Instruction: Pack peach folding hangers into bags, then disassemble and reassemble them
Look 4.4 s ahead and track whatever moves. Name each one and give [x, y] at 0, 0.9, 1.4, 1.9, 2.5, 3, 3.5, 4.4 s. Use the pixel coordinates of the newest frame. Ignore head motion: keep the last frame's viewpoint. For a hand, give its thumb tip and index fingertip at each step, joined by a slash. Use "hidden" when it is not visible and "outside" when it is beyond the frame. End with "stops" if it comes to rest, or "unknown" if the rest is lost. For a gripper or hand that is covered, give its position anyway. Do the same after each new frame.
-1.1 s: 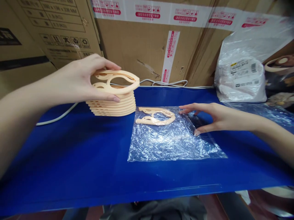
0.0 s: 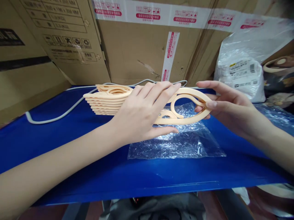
peach folding hanger: [180, 107] [205, 101] [196, 125] [182, 130] [169, 133] [161, 133] stops
clear plastic bag: [174, 137] [174, 137] [176, 130] [174, 129] stops
left hand: [178, 130]/[181, 87] [178, 146]/[177, 94] [160, 153]/[159, 114] [161, 153]/[158, 114] [162, 145]/[161, 116] [161, 145]/[161, 116] [156, 142]/[157, 122] [150, 146]/[155, 123]
right hand: [202, 105]/[194, 86] [208, 116]/[202, 77] [207, 134]/[186, 104] [199, 136]/[180, 104] [192, 132]/[175, 107] [182, 134]/[171, 107] [184, 136]/[169, 111] [184, 137]/[169, 112]

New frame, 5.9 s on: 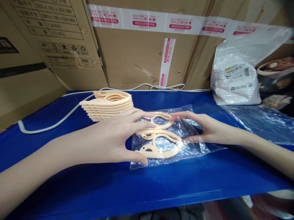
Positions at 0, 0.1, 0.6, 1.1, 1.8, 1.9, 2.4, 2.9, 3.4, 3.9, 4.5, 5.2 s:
peach folding hanger: [109, 97] [109, 97] [109, 97] [110, 97] [166, 133] [168, 134] [173, 136] [210, 107] [197, 121] [185, 119] [168, 120] [159, 119]
left hand: [148, 162]/[158, 128] [149, 142]/[155, 114] [105, 104]/[106, 82] [108, 103]/[107, 88] [160, 148]/[166, 113] [162, 149]/[169, 114] [172, 158]/[172, 111] [139, 121]/[127, 130] [134, 123]/[128, 130] [133, 126]/[133, 130] [131, 126]/[130, 131] [133, 128]/[132, 133]
right hand: [184, 143]/[170, 119] [185, 142]/[171, 116] [188, 129]/[176, 108] [189, 130]/[175, 111] [185, 164]/[173, 118] [181, 161]/[173, 114] [182, 160]/[180, 104] [215, 111]/[210, 77] [206, 126]/[191, 99] [195, 129]/[185, 95] [183, 127]/[180, 95] [176, 124]/[168, 100]

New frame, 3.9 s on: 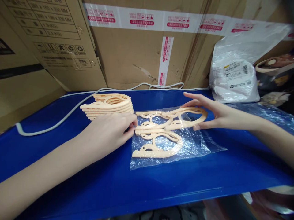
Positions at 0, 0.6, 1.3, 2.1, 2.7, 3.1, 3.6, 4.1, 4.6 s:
peach folding hanger: [185, 118] [167, 119] [158, 118] stops
left hand: [132, 126]/[132, 130] [130, 126]/[130, 131] [133, 128]/[131, 133] [132, 128]/[131, 132] [132, 129]/[131, 134] [132, 128]/[130, 133] [134, 115]/[130, 115] [111, 101]/[112, 85] [106, 105]/[110, 91]
right hand: [195, 128]/[184, 94] [182, 126]/[179, 93] [175, 123]/[167, 99] [172, 119]/[163, 102] [173, 122]/[166, 105] [173, 122]/[166, 105] [179, 119]/[171, 105] [188, 111]/[179, 106] [189, 109]/[180, 106]

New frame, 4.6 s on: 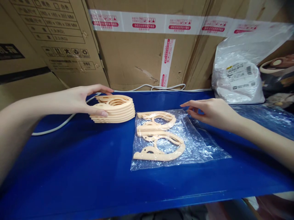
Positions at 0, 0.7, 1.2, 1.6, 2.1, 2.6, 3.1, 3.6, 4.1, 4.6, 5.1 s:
peach folding hanger: [112, 101] [162, 129] [165, 127] [163, 127] [174, 132] [223, 113] [189, 139] [181, 146] [165, 146] [163, 145] [163, 145]
left hand: [109, 106]/[112, 93] [157, 143]/[162, 115] [160, 148]/[163, 112] [160, 143]/[161, 110] [168, 152]/[171, 109] [138, 139]/[132, 141] [135, 158]/[127, 165] [134, 162]/[126, 166] [138, 159]/[129, 166] [137, 160]/[128, 165] [137, 162]/[123, 169]
right hand: [189, 111]/[181, 107] [183, 125]/[176, 114] [182, 123]/[176, 110] [181, 133]/[174, 106] [180, 148]/[171, 108] [223, 114]/[217, 90] [203, 150]/[180, 116] [203, 146]/[179, 119] [189, 150]/[170, 121] [185, 147]/[169, 123] [185, 149]/[168, 125]

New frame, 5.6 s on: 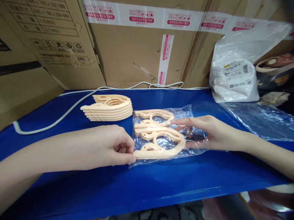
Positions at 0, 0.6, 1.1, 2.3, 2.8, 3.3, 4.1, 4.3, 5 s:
peach folding hanger: [109, 101] [109, 101] [109, 101] [117, 98] [166, 126] [169, 124] [169, 127] [169, 128] [173, 128]
left hand: [137, 158]/[119, 166] [130, 149]/[111, 155] [109, 107]/[108, 80] [117, 105]/[119, 83] [158, 137]/[164, 111] [163, 147]/[160, 103] [162, 146]/[161, 105] [162, 147]/[162, 106] [170, 147]/[166, 107]
right hand: [185, 146]/[169, 125] [186, 146]/[169, 126] [189, 121]/[179, 107] [193, 109]/[187, 104] [186, 128]/[195, 136] [190, 126]/[196, 133] [189, 132]/[198, 136] [190, 135]/[202, 136] [183, 147]/[179, 114]

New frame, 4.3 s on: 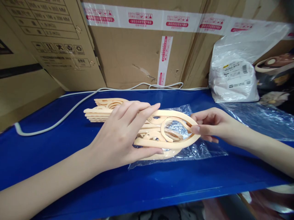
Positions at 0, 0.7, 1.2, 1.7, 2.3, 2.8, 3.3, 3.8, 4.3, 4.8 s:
peach folding hanger: [168, 129] [171, 129] [199, 106] [213, 116] [174, 124] [164, 127] [160, 129] hidden hidden hidden
clear plastic bag: [175, 144] [175, 144] [175, 144] [174, 138] [173, 138] [174, 137] [174, 137] [176, 136] [179, 137] [177, 135]
left hand: [161, 147]/[161, 108] [168, 148]/[164, 109] [161, 151]/[161, 104] [158, 150]/[159, 113] [158, 148]/[159, 114] [157, 135]/[160, 113] [157, 137]/[161, 118] [182, 146]/[183, 129] [185, 159]/[188, 137] [179, 146]/[189, 142]
right hand: [188, 136]/[200, 136] [182, 148]/[177, 115] [201, 122]/[198, 84] [222, 123]/[202, 101] [190, 136]/[175, 101] [187, 130]/[174, 102] [184, 123]/[175, 102] [185, 113]/[182, 111] [184, 113]/[182, 113] [170, 106]/[175, 110]

